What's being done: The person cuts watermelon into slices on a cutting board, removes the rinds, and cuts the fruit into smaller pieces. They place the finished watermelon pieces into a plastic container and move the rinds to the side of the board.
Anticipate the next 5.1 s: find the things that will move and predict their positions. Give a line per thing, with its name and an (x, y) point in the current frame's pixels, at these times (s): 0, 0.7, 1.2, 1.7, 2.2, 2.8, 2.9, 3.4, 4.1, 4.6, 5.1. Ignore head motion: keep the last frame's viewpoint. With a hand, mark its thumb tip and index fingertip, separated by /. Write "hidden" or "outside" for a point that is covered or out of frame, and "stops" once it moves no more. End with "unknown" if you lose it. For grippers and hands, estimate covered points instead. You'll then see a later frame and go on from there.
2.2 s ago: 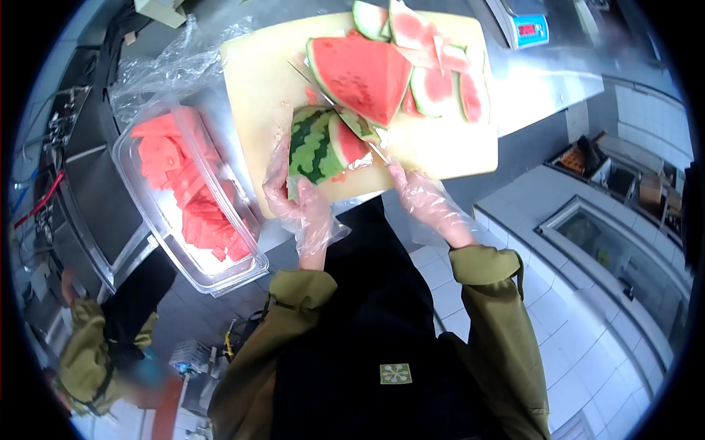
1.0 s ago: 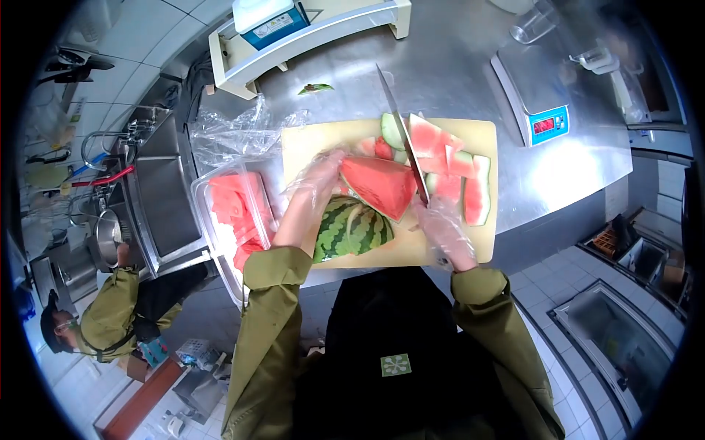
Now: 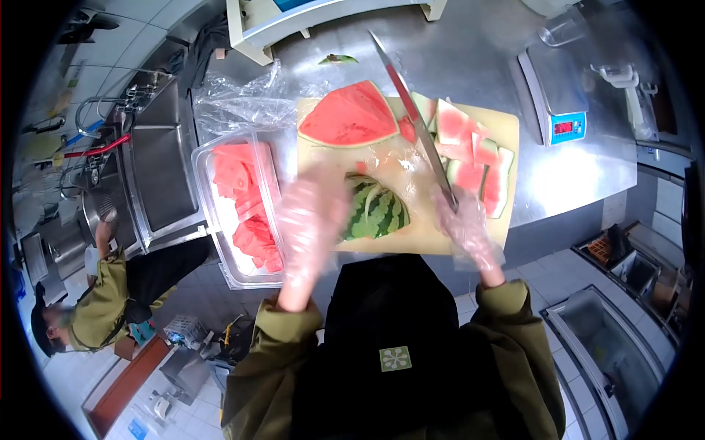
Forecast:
large kitchen knife: (419, 126) (521, 213) (416, 222) (366, 227) (364, 217) (343, 190) (355, 195) (355, 172) (361, 208) (354, 200) (345, 197)
broad curved rind piece: (386, 210) (469, 163) stops
triangular rind piece: hidden hidden hidden hidden hidden hidden hidden (371, 175) (390, 160) stops
left hand: (342, 192)/(328, 165) (455, 167)/(451, 148) (352, 224)/(327, 216) (330, 226)/(327, 224) (337, 229)/(329, 218) (338, 229)/(331, 213) (333, 228)/(333, 212) (352, 229)/(322, 220) (376, 226)/(337, 205) (370, 226)/(339, 222) (366, 223)/(344, 226)
right hand: (434, 190)/(440, 205) (482, 263)/(476, 271) (431, 265)/(433, 272) (415, 259)/(426, 256) (411, 245)/(425, 245) (388, 224)/(410, 224) (395, 221)/(416, 227) (401, 199)/(408, 206) (416, 220)/(439, 223) (405, 215)/(420, 214) (395, 203)/(414, 204)

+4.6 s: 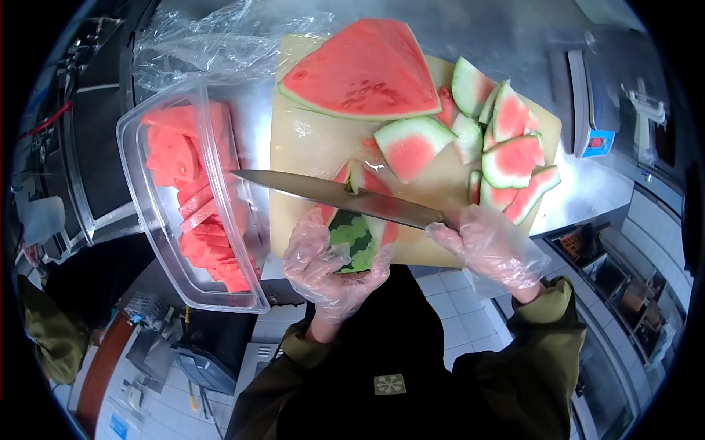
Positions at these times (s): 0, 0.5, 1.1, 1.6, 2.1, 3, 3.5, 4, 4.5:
large kitchen knife: (355, 199) (340, 191) (358, 160) (364, 170) (344, 114) (365, 204) (386, 200) (390, 176) (393, 153)
smaller watermelon chunk: (355, 220) (342, 216) (329, 220) (344, 226) (331, 225) (334, 232) (316, 216) (318, 210) (325, 208)
narrow green rind sliver: hidden hidden hidden (394, 190) (398, 201) (407, 221) (427, 222) (424, 203) hidden
left hand: (384, 248)/(342, 247) (381, 246)/(348, 250) (385, 252)/(339, 242) (386, 239)/(287, 231) (345, 228)/(258, 160) (378, 270)/(355, 257) (382, 248)/(353, 240) (383, 252)/(359, 237) (386, 257)/(359, 242)
right hand: (432, 232)/(448, 228) (423, 216)/(443, 215) (421, 196)/(427, 200) (433, 235)/(443, 235) (375, 209)/(377, 200) (450, 258)/(468, 247) (455, 254)/(462, 243) (437, 235)/(448, 227) (450, 224)/(451, 220)

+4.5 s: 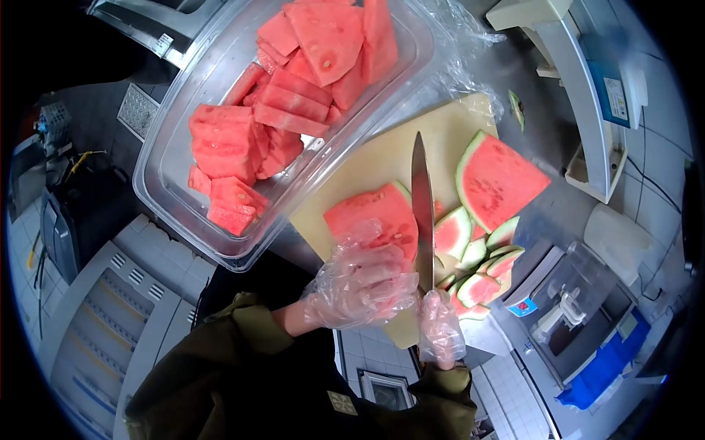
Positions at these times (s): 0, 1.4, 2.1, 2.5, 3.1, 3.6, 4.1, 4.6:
large kitchen knife: (423, 220) (343, 250) (355, 236) (379, 228) (398, 239) (377, 239) (419, 296) (427, 375)
smaller watermelon chunk: (372, 225) (369, 253) (373, 258) (372, 266) (392, 270) (371, 262) (378, 249) (378, 249)
thin pink and white trimming: hidden hidden (374, 239) (390, 246) (416, 261) (443, 268) stops
narrow green rind sliver: hidden (355, 306) (359, 288) (373, 285) (388, 280) (366, 294) (399, 320) hidden
left hand: (391, 300)/(408, 284) (351, 297)/(348, 264) (347, 304)/(350, 267) (350, 301)/(353, 262) (366, 301)/(369, 255) (347, 291)/(346, 252) (417, 355)/(434, 351) (458, 339)/(470, 328)
right hand: (426, 299)/(422, 295) (360, 326)/(363, 329) (357, 314)/(360, 321) (370, 308)/(368, 308) (395, 302)/(377, 296) (367, 313)/(346, 322) (402, 348)/(396, 356) (413, 410)/(414, 414)

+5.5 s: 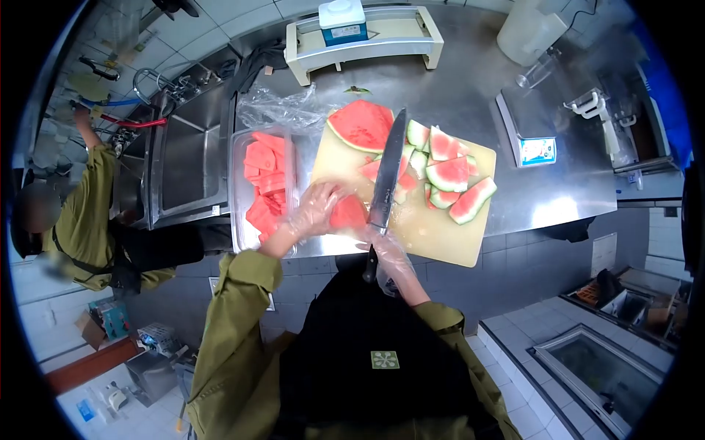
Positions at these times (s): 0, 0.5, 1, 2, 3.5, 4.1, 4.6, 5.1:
large kitchen knife: (386, 181) (371, 158) (374, 210) (369, 200) (359, 207) (354, 202) stops
smaller watermelon chunk: (345, 211) (347, 199) (354, 197) (345, 197) (333, 195) (333, 196) (329, 198) (325, 199)
left hand: (348, 228)/(352, 187) (347, 217)/(357, 191) (363, 219)/(347, 176) (331, 202)/(325, 189) (317, 204)/(317, 197) (319, 205)/(322, 205) stops
right hand: (367, 227)/(362, 226) (385, 206)/(387, 204) (390, 257)/(384, 270) (378, 249)/(378, 260) (366, 254)/(365, 267) (358, 250)/(359, 265) stops

